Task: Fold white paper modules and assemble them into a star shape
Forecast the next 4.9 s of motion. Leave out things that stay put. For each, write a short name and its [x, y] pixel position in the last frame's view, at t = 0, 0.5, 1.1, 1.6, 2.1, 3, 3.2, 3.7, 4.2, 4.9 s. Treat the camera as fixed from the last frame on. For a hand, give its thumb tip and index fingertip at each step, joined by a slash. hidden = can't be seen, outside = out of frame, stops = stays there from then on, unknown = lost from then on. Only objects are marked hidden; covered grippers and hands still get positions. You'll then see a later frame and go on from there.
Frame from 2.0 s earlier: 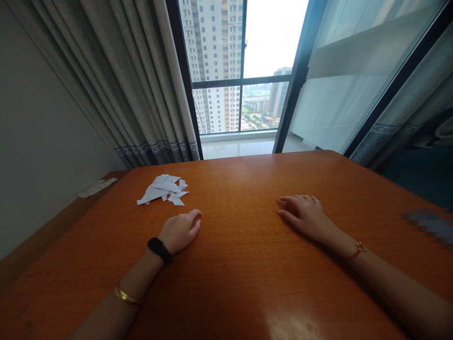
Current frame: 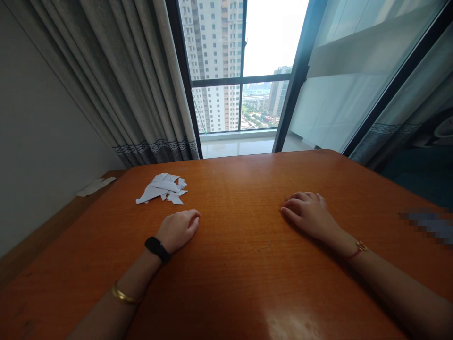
stack of long folded white paper strips: [166, 185] [166, 185] [166, 185] [166, 185] [187, 190] [234, 201] [237, 198] [206, 212] [200, 208] [197, 208]
left hand: [198, 218]/[199, 219] [199, 218]/[200, 218] [199, 217]/[199, 220] [190, 205]/[186, 198] unknown
right hand: [283, 208]/[285, 210] [283, 209]/[282, 206] [284, 208]/[284, 211] [287, 206]/[292, 212] [283, 208]/[282, 207] [234, 246]/[226, 222] [247, 215]/[241, 212] [246, 222]/[236, 214] [256, 197]/[253, 197] [244, 205]/[240, 193]

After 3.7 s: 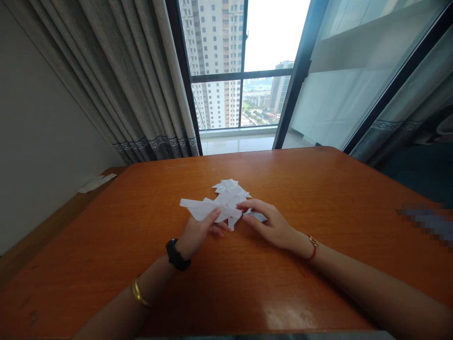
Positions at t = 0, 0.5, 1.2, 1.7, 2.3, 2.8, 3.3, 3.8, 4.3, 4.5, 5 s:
stack of long folded white paper strips: [205, 208] [200, 205] [197, 205] [200, 206] [213, 210] [218, 210] [232, 223] [233, 223] [231, 224] [235, 220] [273, 160]
left hand: [222, 210]/[226, 210] [212, 204]/[211, 199] [207, 204]/[207, 199] [207, 207]/[211, 204] [220, 213]/[222, 205] [226, 213]/[227, 200] [228, 226]/[219, 196] [226, 231]/[228, 219] [229, 228]/[229, 228] [228, 222]/[227, 229] [225, 214]/[225, 206]
right hand: [245, 218]/[235, 210] [255, 194]/[252, 194] [243, 201]/[240, 190] [234, 197]/[236, 191] [262, 191]/[258, 189] [253, 209]/[244, 202] [253, 220]/[252, 218] [246, 230]/[245, 220] [244, 224]/[249, 225] [244, 219]/[246, 215] [277, 160]/[281, 161]

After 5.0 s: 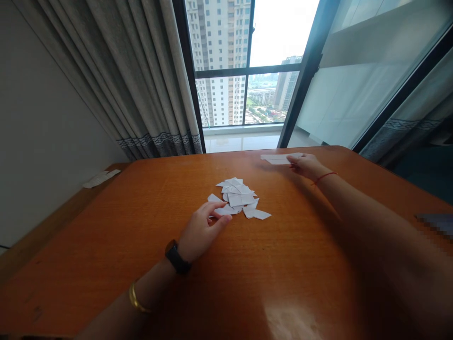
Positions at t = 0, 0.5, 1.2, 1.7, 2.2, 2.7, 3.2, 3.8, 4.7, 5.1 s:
stack of folded white paper squares: [239, 194] [239, 194] [239, 194] [240, 182] [214, 209] [219, 212] [217, 208] [220, 210] [223, 208] [225, 221]
left hand: [229, 215]/[229, 206] [233, 223]/[235, 218] [224, 212]/[226, 213] [221, 207]/[218, 198] [212, 205]/[217, 199] [214, 207]/[223, 202] [212, 205]/[216, 197] [214, 205]/[219, 199] [221, 206]/[220, 195] [229, 226]/[218, 195]
right hand: [284, 159]/[288, 160] [286, 154]/[292, 152] [241, 181]/[245, 184] [241, 179]/[248, 184] [237, 205]/[241, 192] [245, 183]/[249, 184] [231, 207]/[234, 197] [236, 193]/[237, 196] [228, 200]/[233, 199] [232, 223]/[232, 220]

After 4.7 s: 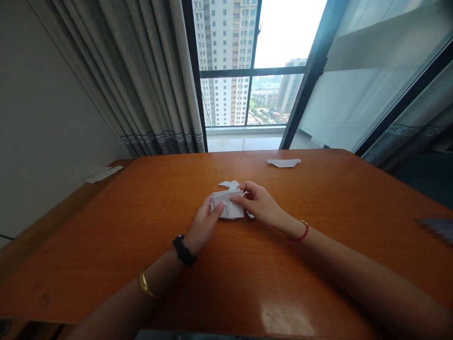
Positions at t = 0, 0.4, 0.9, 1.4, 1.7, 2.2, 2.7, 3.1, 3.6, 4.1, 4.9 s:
stack of folded white paper squares: [228, 204] [229, 217] [233, 210] [290, 177] [291, 174] stops
stack of folded white paper hearts: hidden [237, 191] [237, 191] [237, 191] [237, 191] [238, 199] [215, 197] [185, 188] [184, 188] [207, 191] [207, 191]
left hand: [225, 203]/[224, 193] [233, 223]/[222, 193] [236, 216]/[234, 211] [234, 212]/[232, 209] [237, 219]/[236, 215] [227, 208]/[225, 209] [221, 198]/[228, 196] [195, 193]/[194, 185] [191, 191]/[192, 184] [213, 207]/[219, 188] [204, 188]/[213, 187]
right hand: [233, 197]/[237, 197] [235, 220]/[235, 217] [237, 211]/[238, 204] [295, 174]/[297, 180] [295, 174]/[297, 177] [248, 202]/[248, 194] [229, 211]/[235, 215] [217, 211]/[222, 206] [216, 209]/[222, 207] [213, 204]/[221, 211] [218, 189]/[224, 195]

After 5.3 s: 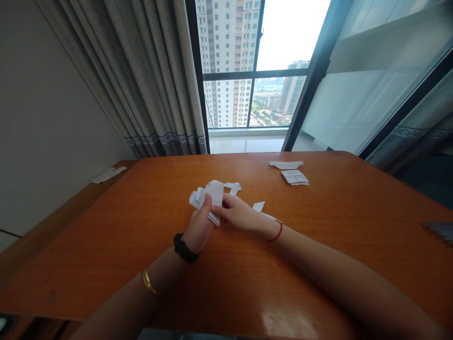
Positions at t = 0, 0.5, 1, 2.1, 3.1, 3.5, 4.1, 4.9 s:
stack of folded white paper hearts: [210, 198] [237, 228] [237, 225] [241, 212] [246, 215] [246, 219] [313, 191] [315, 193]
left hand: [211, 193]/[219, 188] [238, 238]/[238, 204] [242, 230]/[236, 223] [250, 229]/[245, 227] [244, 229]/[240, 231] [243, 231]/[244, 235] [248, 232]/[245, 233] [247, 235]/[245, 236]
right hand: [211, 207]/[215, 207] [247, 233]/[244, 233] [243, 234]/[248, 231] [248, 225]/[248, 240] [251, 223]/[251, 233] [249, 225]/[250, 224] [318, 198]/[318, 192] [319, 188]/[330, 180]

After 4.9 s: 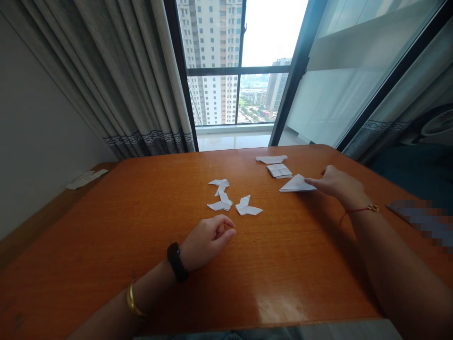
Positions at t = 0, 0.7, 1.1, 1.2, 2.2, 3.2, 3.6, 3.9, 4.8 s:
stack of V-shaped white paper modules: [247, 208] [247, 208] [247, 208] [242, 206] [200, 198] [194, 194] [195, 195] [211, 204] [226, 212]
left hand: [234, 230]/[233, 231] [234, 230]/[233, 232] [231, 224]/[230, 231] [231, 223]/[229, 230] [212, 200]/[208, 201] [206, 200]/[202, 198] [205, 200]/[202, 198] [220, 208]/[218, 204] [227, 217]/[225, 209]
right hand: [301, 179]/[311, 172] [292, 192]/[284, 184] [248, 213]/[248, 203] [247, 212]/[249, 209] [224, 200]/[234, 202] [222, 184]/[224, 184] [222, 191]/[227, 183] [237, 196]/[232, 195] [232, 214]/[232, 214]

